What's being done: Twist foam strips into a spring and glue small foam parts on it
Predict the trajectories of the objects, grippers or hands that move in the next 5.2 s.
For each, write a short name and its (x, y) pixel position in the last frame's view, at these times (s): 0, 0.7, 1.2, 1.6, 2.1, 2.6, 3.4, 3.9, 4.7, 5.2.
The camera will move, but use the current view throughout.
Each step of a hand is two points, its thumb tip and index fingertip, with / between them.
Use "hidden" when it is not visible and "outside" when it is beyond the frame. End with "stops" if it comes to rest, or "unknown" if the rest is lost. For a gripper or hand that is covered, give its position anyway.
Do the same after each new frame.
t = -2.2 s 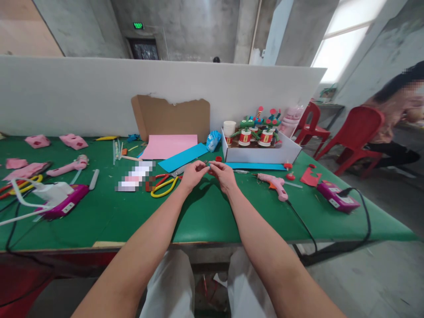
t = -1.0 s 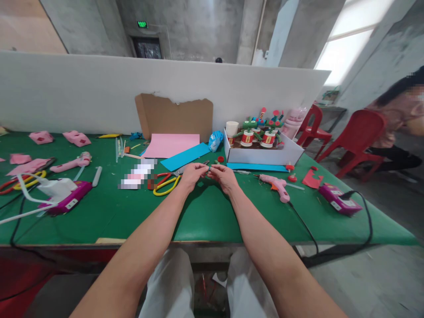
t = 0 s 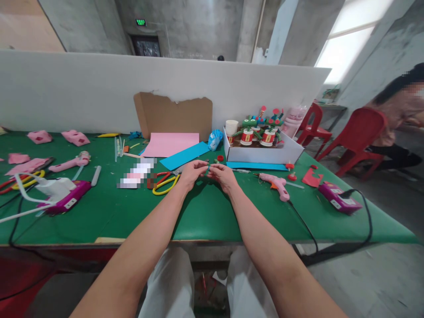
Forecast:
small blue foam piece: (209, 166) (212, 168) (211, 165) (211, 164) (208, 167) (210, 164) (209, 163) (209, 166) (208, 173) (207, 174)
pink hot glue gun: (277, 182) (277, 182) (277, 182) (277, 182) (277, 182) (277, 182) (277, 182) (279, 184) (246, 168) (232, 170)
right hand: (207, 167)/(210, 166) (212, 165)/(214, 165) (212, 163)/(215, 163) (210, 164)/(212, 162) (206, 168)/(209, 166) (209, 166)/(214, 165) (214, 160)/(216, 166) (282, 191)/(283, 193) (245, 177)/(245, 176) (231, 181)/(231, 177)

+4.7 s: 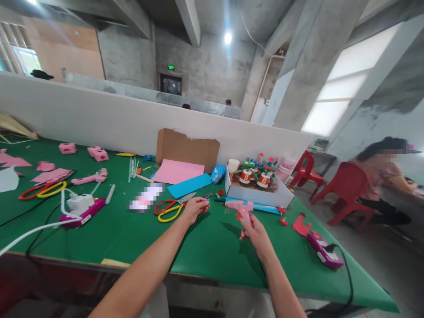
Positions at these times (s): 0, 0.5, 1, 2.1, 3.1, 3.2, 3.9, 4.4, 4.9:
pink hot glue gun: (241, 208) (229, 208) (226, 208) (226, 208) (264, 228) stops
right hand: (240, 217)/(239, 215) (227, 218)/(227, 213) (226, 217)/(225, 210) (225, 217)/(224, 211) (232, 206)/(231, 210) (213, 206)/(217, 202) (210, 205)/(212, 202) stops

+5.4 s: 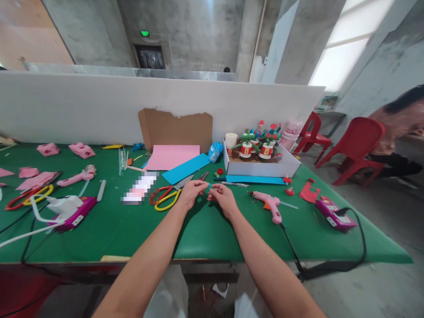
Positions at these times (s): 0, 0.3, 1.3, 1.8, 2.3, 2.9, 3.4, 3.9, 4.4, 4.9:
left hand: (211, 184)/(209, 186) (211, 185)/(209, 186) (211, 186)/(211, 187) (212, 186)/(211, 187) (214, 187)/(210, 187) (213, 187)/(209, 187) (212, 190)/(208, 189) (213, 192)/(208, 191) stops

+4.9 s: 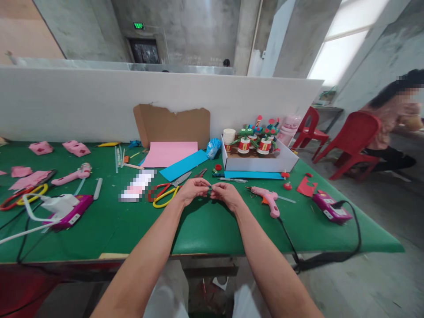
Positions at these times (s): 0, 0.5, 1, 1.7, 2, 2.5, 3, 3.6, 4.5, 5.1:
small blue foam piece: (211, 186) (213, 188) (214, 188) (215, 181) (215, 180) (217, 180) (216, 180) (213, 181) (212, 182) (211, 185)
left hand: (212, 189)/(210, 186) (214, 189)/(212, 188) (211, 190)/(215, 188) (210, 184)/(216, 181) (208, 186)/(216, 180) (209, 188)/(219, 180) (207, 179)/(211, 174) (211, 182)/(209, 178) (213, 185)/(211, 180) (213, 185)/(211, 182)
right hand: (209, 186)/(211, 188) (211, 186)/(213, 188) (214, 185)/(216, 186) (215, 183)/(218, 181) (215, 181)/(217, 180) (216, 180)/(221, 180) (216, 181)/(219, 180) (212, 183)/(214, 181) (212, 182)/(213, 181) (210, 186)/(212, 183)

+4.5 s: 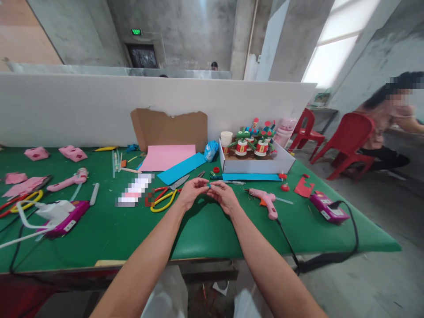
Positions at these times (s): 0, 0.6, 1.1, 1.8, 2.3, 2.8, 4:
left hand: (211, 188)/(208, 182) (211, 188)/(209, 185) (209, 185)/(206, 181) (208, 183)/(206, 183) (198, 171)/(192, 186) (208, 183)/(199, 188) (210, 186)/(208, 183)

